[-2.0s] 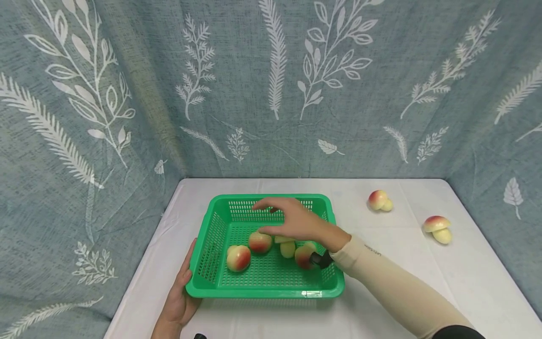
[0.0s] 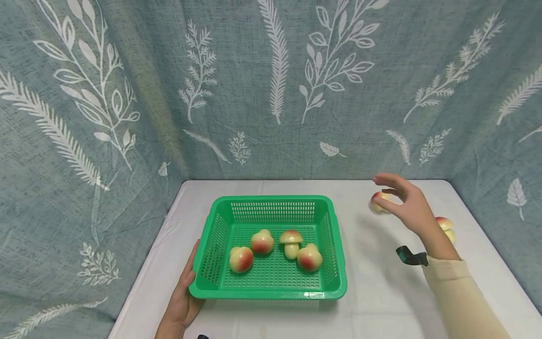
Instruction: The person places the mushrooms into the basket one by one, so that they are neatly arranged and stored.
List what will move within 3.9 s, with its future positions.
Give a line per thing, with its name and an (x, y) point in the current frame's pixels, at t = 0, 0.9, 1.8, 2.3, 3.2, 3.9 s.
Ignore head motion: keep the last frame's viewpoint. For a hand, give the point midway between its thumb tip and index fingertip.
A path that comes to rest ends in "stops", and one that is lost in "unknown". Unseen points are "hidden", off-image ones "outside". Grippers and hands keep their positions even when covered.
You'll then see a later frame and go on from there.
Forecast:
right hand: (361, 187) (384, 186) (380, 190) (375, 194) (370, 195) (368, 196)

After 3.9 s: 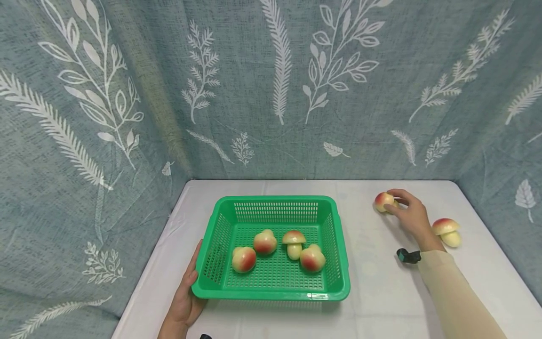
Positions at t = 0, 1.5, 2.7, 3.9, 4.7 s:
red and cream toy mushroom: (385, 202) (356, 202) (351, 205) (351, 191) (336, 186)
right hand: (372, 197) (354, 195) (337, 198) (338, 185) (323, 181)

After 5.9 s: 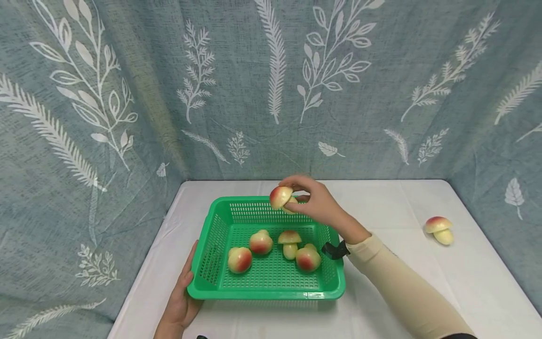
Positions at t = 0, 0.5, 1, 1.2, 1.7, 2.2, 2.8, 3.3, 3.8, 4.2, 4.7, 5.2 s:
red and cream toy mushroom: (283, 199) (269, 216) (259, 239) (258, 247) (263, 255) (261, 281) stops
right hand: (270, 194) (255, 212) (245, 234) (247, 242) (250, 250) (255, 253) (253, 250) (261, 228) (290, 213) (307, 212) (336, 218) (373, 224)

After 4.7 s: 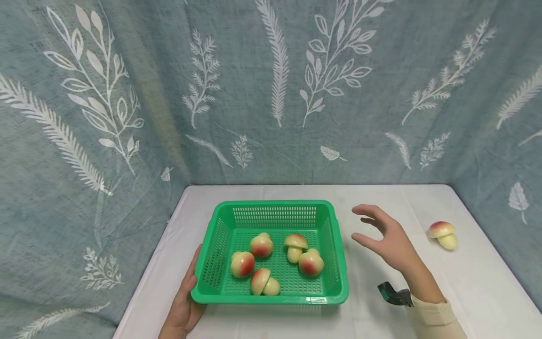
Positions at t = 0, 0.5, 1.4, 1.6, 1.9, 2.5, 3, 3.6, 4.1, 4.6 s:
red and cream toy mushroom: (442, 234) (442, 234) (442, 234) (442, 234) (442, 234) (442, 234) (442, 234) (442, 233) (439, 234) (430, 227)
right hand: (339, 219) (376, 225) (429, 226) (448, 228) (465, 230) (456, 229) (442, 225) (427, 224) (426, 229) (414, 222)

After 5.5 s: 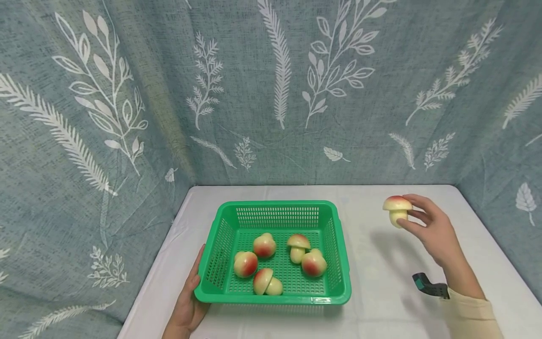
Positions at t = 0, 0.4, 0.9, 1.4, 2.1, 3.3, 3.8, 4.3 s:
red and cream toy mushroom: (398, 208) (384, 207) (353, 211) (330, 218) (312, 236) (286, 237) (278, 251) (277, 258)
right hand: (385, 207) (370, 205) (340, 209) (318, 216) (299, 232) (273, 235) (266, 249) (268, 250)

